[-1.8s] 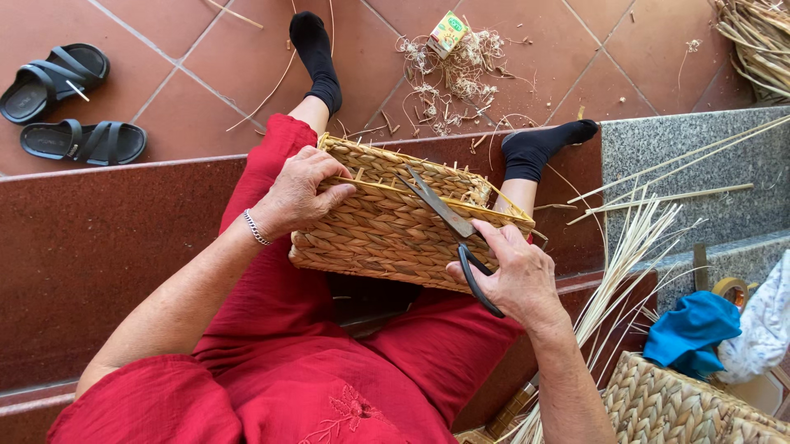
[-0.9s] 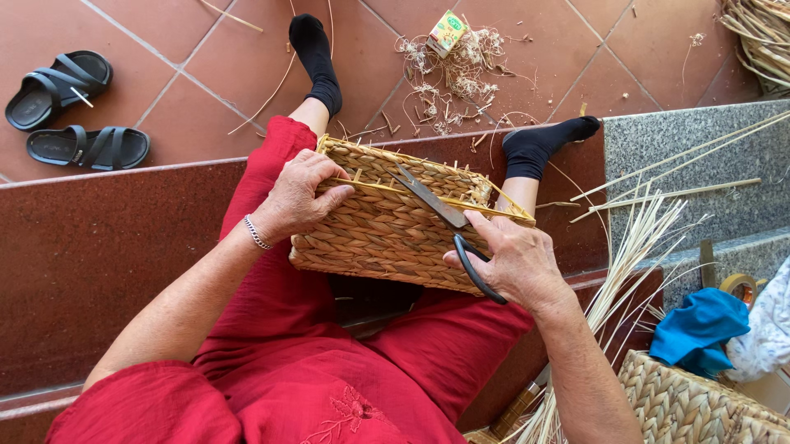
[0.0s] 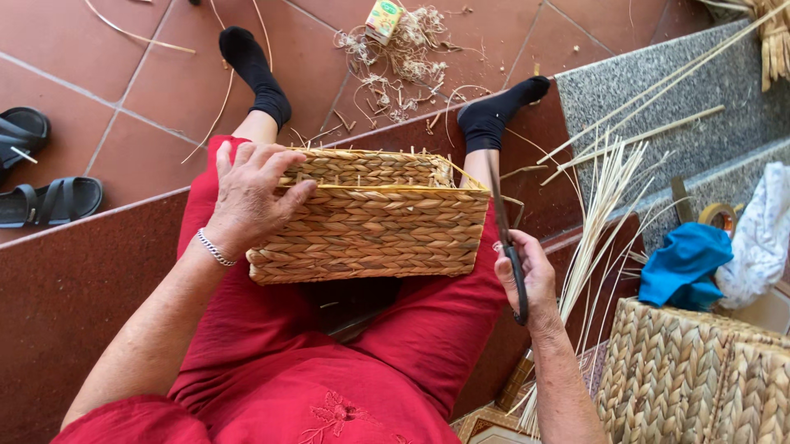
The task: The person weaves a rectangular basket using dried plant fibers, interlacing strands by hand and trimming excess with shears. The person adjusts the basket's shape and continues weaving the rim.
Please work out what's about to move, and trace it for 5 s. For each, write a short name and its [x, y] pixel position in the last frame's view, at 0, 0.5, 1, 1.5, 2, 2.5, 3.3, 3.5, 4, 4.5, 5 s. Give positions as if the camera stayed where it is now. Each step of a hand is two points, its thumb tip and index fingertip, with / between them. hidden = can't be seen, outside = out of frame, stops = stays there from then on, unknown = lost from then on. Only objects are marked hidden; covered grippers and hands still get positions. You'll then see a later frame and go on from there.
small rectangular woven basket with yellow rim: [368, 220] [361, 227] [362, 231] [356, 236] [352, 251] [411, 215] [419, 189] [424, 188] [426, 193] [423, 189] [417, 190]
black-handled metal shears: [507, 244] [515, 289] [518, 338] [490, 380] [447, 385] [460, 380] hidden hidden hidden hidden hidden
left hand: [310, 186]/[302, 159] [452, 186]/[448, 187] [472, 185]/[464, 186] [459, 209]/[443, 207] [445, 215]/[427, 215] [395, 194]/[388, 202] [315, 238]/[327, 224] [327, 238]/[333, 233] [345, 233]/[346, 236] [364, 205]/[365, 203] [371, 195]/[370, 202]
right hand: [495, 260]/[506, 232] [497, 303]/[517, 281] [499, 339]/[521, 331] [472, 380]/[507, 374] [448, 392]/[455, 398] [462, 367]/[470, 375] [419, 276]/[472, 229] [425, 275]/[477, 230] [427, 280]/[479, 236] [421, 276]/[473, 233] [416, 280]/[466, 235]

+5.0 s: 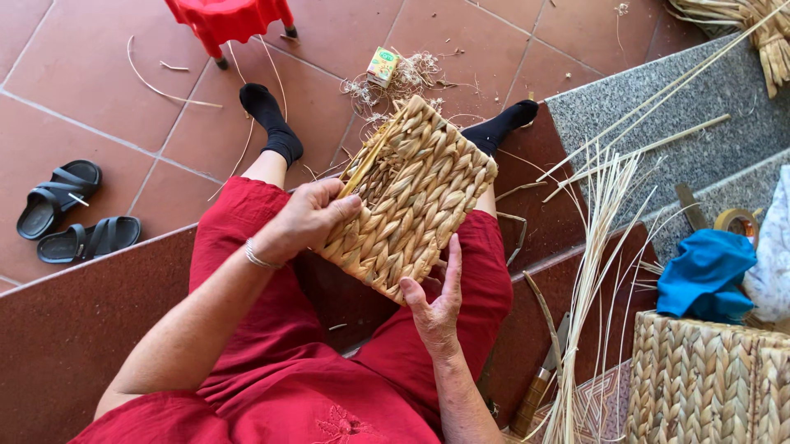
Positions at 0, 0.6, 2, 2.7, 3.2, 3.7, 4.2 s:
small rectangular woven basket with yellow rim: [405, 197] [336, 161] [336, 175] [351, 178] stops
bunch of tan dried fibers: [518, 224] [518, 224] [577, 231] [596, 309] [574, 305] [552, 296] [536, 297]
single flat tan fiber strand: hidden hidden hidden [679, 242] [620, 189] [549, 191] [507, 212]
left hand: [357, 199]/[359, 208] [288, 156]/[284, 158] [277, 167]/[275, 166] [355, 200]/[354, 168] [425, 278]/[432, 265] [415, 231]/[416, 225] [450, 240]/[450, 188]
right hand: [405, 280]/[454, 237] [483, 278]/[481, 267] [586, 219]/[582, 218] [602, 309]/[616, 299] [569, 285]/[585, 271] [569, 280]/[567, 270] [541, 282]/[539, 274]

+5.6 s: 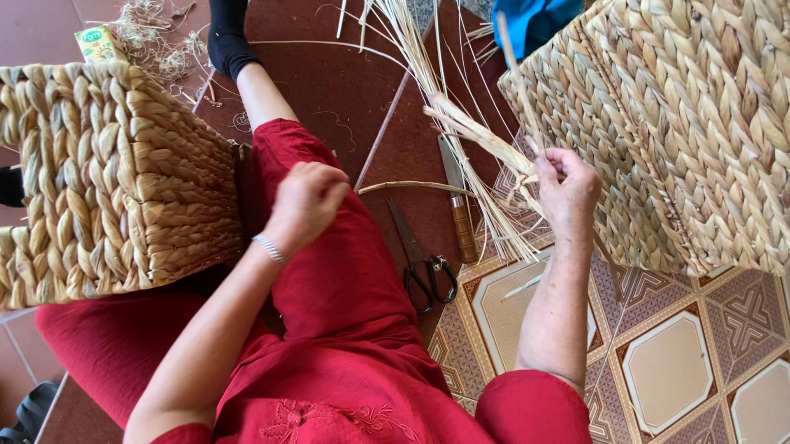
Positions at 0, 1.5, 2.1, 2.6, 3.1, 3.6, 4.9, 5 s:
single flat tan fiber strand: [543, 154] [283, 173] [273, 174] [288, 180] [289, 190] [287, 192] [289, 196] [301, 202]
thin pale fiber sliver: hidden hidden hidden hidden hidden hidden [449, 181] [431, 166]
left hand: [347, 182]/[346, 176] [285, 203]/[292, 199] [287, 210]/[285, 204] [291, 210]/[292, 205] [284, 207]/[288, 203] [278, 208]/[279, 203] [278, 216]/[289, 222] [292, 220]/[303, 227]
right hand: [537, 158]/[543, 149] [295, 192]/[295, 180] [289, 203]/[288, 200] [299, 198]/[295, 199] [307, 201]/[303, 202] [294, 203]/[286, 197] [445, 185]/[462, 166] [414, 173]/[425, 157]

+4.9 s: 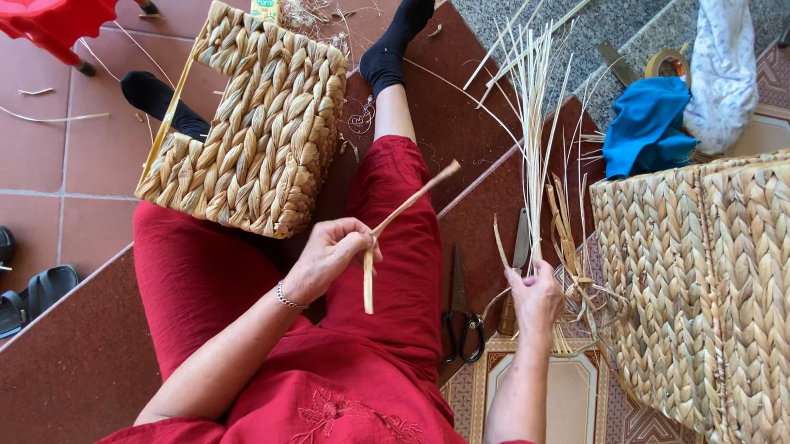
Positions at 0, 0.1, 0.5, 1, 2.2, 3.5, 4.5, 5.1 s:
small rectangular woven basket with yellow rim: [251, 123] [251, 123] [251, 123] [247, 107] [346, 209] [355, 192] [348, 192] [348, 187]
single flat tan fiber strand: [385, 224] [392, 234] [395, 247] [419, 174] [426, 196] hidden [455, 181] [464, 233]
thin pale fiber sliver: [504, 261] [497, 243] [496, 233] stops
left hand: [369, 238]/[375, 246] [377, 245]/[383, 255] [380, 269]/[382, 275] [297, 236]/[284, 204] [378, 186]/[378, 172] [383, 179]/[395, 167] [377, 166]/[388, 176] [372, 182]/[383, 181]
right hand: [508, 268]/[530, 258] [491, 248]/[505, 238] [427, 194]/[412, 195] [412, 118]/[411, 123] [426, 199]/[432, 199] [405, 190]/[397, 167] [415, 176]/[416, 162] [468, 236]/[452, 215]

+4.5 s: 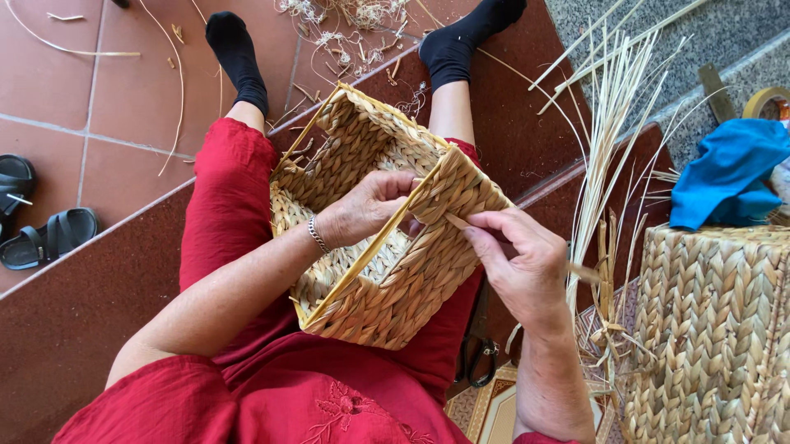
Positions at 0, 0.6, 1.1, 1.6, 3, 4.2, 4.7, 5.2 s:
single flat tan fiber strand: [512, 247] [515, 321] [457, 247] [425, 214] [418, 205] [450, 248] [433, 256] [434, 254]
left hand: [422, 198]/[432, 208] [415, 220]/[427, 218] [412, 217]/[420, 228] [410, 211]/[420, 174] [420, 202]/[431, 194] [397, 201]/[418, 190] [425, 232]/[424, 203] [421, 223]/[424, 200]
right hand: [466, 228]/[471, 214] [518, 324]/[505, 296] [479, 263]/[483, 284] [446, 211]/[458, 239] [456, 215]/[441, 206] [490, 304]/[491, 298] [452, 278]/[446, 275] [436, 281]/[438, 307]

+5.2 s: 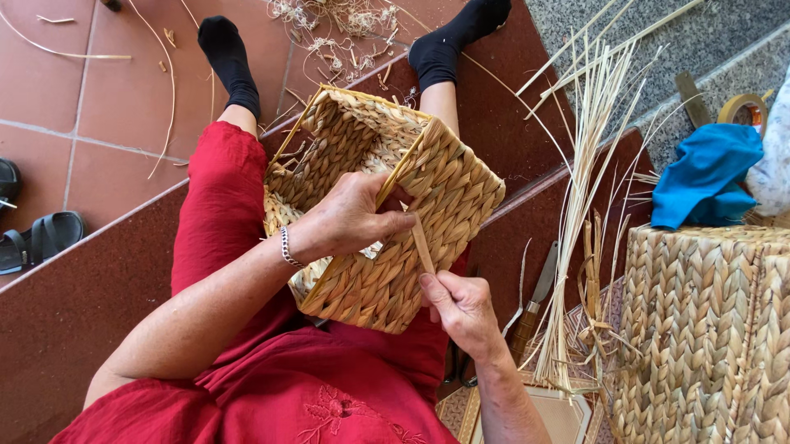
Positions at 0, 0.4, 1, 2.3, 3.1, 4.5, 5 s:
small rectangular woven basket with yellow rim: [383, 212] [382, 211] [373, 205] [374, 203] stops
single flat tan fiber strand: [423, 250] [430, 258] [439, 300] [411, 186] [372, 177] [423, 243] [431, 287]
left hand: [411, 220]/[414, 198] [412, 225]/[398, 172] [408, 289]/[415, 255] [384, 167]/[390, 171] [348, 162]/[351, 156] [391, 202]/[397, 201] [374, 247]/[376, 212]
right hand: [426, 278]/[428, 304] [445, 290]/[437, 317] [419, 203]/[431, 191] [392, 239]/[413, 192] [394, 242]/[412, 218] [449, 269]/[451, 274] [462, 355]/[468, 356]

